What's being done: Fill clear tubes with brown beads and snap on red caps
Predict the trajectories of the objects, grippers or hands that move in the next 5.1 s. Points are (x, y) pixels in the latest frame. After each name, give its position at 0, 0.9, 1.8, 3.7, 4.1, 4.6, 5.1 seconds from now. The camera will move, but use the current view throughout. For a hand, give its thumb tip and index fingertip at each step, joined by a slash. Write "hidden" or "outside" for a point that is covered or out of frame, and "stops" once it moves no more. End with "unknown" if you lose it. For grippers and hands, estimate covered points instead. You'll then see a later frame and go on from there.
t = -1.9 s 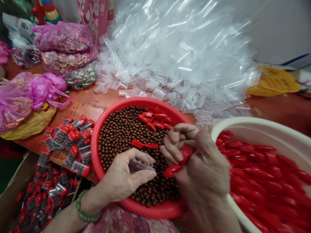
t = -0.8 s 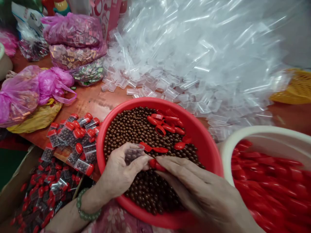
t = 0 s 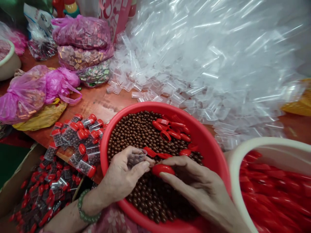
clear tube of brown beads: (137, 160) (145, 170) (146, 172) hidden hidden hidden hidden
red plastic cap: (163, 170) (155, 162) (152, 165) hidden hidden hidden hidden
left hand: (154, 164)/(149, 160) (168, 182)/(176, 165) (158, 184)/(164, 180) unknown
right hand: (161, 172)/(161, 170) (155, 165)/(159, 163) (142, 185)/(146, 158) (156, 129)/(154, 132) (170, 107)/(171, 100) (158, 108)/(161, 93) (162, 98)/(161, 89)

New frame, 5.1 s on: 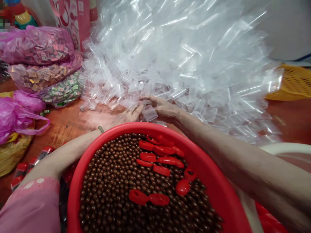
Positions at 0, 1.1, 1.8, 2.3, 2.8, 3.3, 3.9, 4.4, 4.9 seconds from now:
bunch of empty clear tubes: (145, 109) (122, 165) (125, 172) stops
empty clear tube: hidden hidden (175, 140) (145, 168) stops
left hand: (137, 117)/(144, 105) (121, 198)/(134, 168) (137, 116)/(148, 106) (141, 110)/(146, 104) (135, 106)/(143, 102) (135, 105)/(143, 100) (138, 102)/(142, 95) (138, 107)/(140, 99) (140, 106)/(144, 102)
right hand: (142, 113)/(140, 101) (122, 185)/(110, 143) (167, 122)/(166, 120) (152, 116)/(147, 118) (137, 116)/(137, 112) unknown

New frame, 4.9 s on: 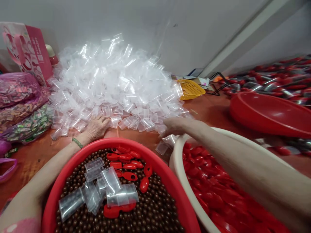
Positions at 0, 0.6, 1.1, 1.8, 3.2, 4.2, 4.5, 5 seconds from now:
bunch of empty clear tubes: (121, 122) (120, 124) (109, 106) (108, 171) (108, 175) stops
left hand: (108, 126)/(110, 121) (113, 130)/(118, 116) (104, 116)/(111, 104) (76, 196)/(91, 180) outside outside outside outside
right hand: (153, 113)/(155, 113) (116, 128)/(118, 119) (108, 117)/(109, 102) (122, 157)/(115, 161) outside/(127, 228) unknown

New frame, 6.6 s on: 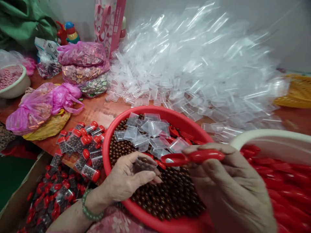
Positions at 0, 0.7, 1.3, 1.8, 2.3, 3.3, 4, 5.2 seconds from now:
clear plastic tube: (144, 166) (135, 157) (140, 165) (149, 171) (147, 170) (149, 169) (149, 176) (154, 187)
red plastic cap: (197, 157) (172, 167) (155, 173) (153, 159) (157, 160) (165, 161) (149, 166) (156, 175)
left hand: (163, 173)/(156, 167) (153, 164)/(145, 159) (166, 176)/(149, 168) (170, 183)/(162, 175) (164, 177)/(158, 172) (158, 178)/(160, 174) (156, 184)/(161, 176) unknown
right hand: (195, 156)/(193, 152) (173, 170)/(175, 162) (156, 178)/(153, 171) (157, 163)/(147, 154) unknown

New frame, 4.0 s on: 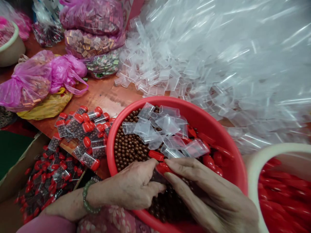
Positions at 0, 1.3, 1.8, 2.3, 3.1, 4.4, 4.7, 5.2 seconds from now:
clear plastic tube: (158, 177) (166, 193) hidden hidden hidden hidden hidden hidden
red plastic cap: (164, 169) (170, 180) (124, 206) hidden hidden hidden hidden hidden
clear plastic tube: hidden hidden hidden hidden (154, 139) (137, 156) (137, 154) (142, 157)
right hand: (170, 175)/(165, 169) (158, 188)/(166, 169) (140, 216)/(124, 198) (158, 157)/(152, 154) (154, 140)/(156, 140) (140, 162)/(129, 157) (145, 163)/(127, 153) (154, 172)/(149, 180)

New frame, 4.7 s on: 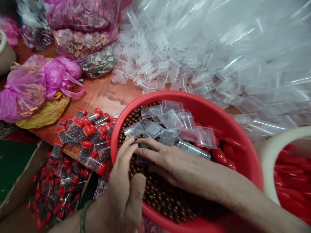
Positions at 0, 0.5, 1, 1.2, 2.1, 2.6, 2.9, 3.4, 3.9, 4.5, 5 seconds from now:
clear plastic tube: (143, 155) (148, 158) (154, 160) (158, 167) (159, 169) (160, 173) (161, 171) (160, 165) (163, 170) stops
red plastic cap: hidden hidden hidden hidden (173, 168) (176, 167) (192, 175) (195, 173) (181, 161) (170, 163) (167, 166)
left hand: (140, 175)/(136, 142) (157, 183)/(143, 140) (150, 177)/(141, 144) (159, 181)/(153, 145) (177, 186)/(165, 173) (176, 188)/(172, 177) (174, 184)/(171, 174) (169, 178)/(168, 166) (177, 181)/(182, 172) (172, 180)/(168, 176) (171, 178)/(165, 178)
right hand: (152, 164)/(132, 155) (162, 172)/(157, 181) (154, 165)/(152, 164) (157, 168)/(148, 160) (180, 171)/(166, 162) (180, 172)/(171, 166) (195, 181)/(187, 173) (201, 183)/(192, 168) (185, 170)/(178, 153) (174, 169)/(165, 165) (176, 175)/(164, 165)

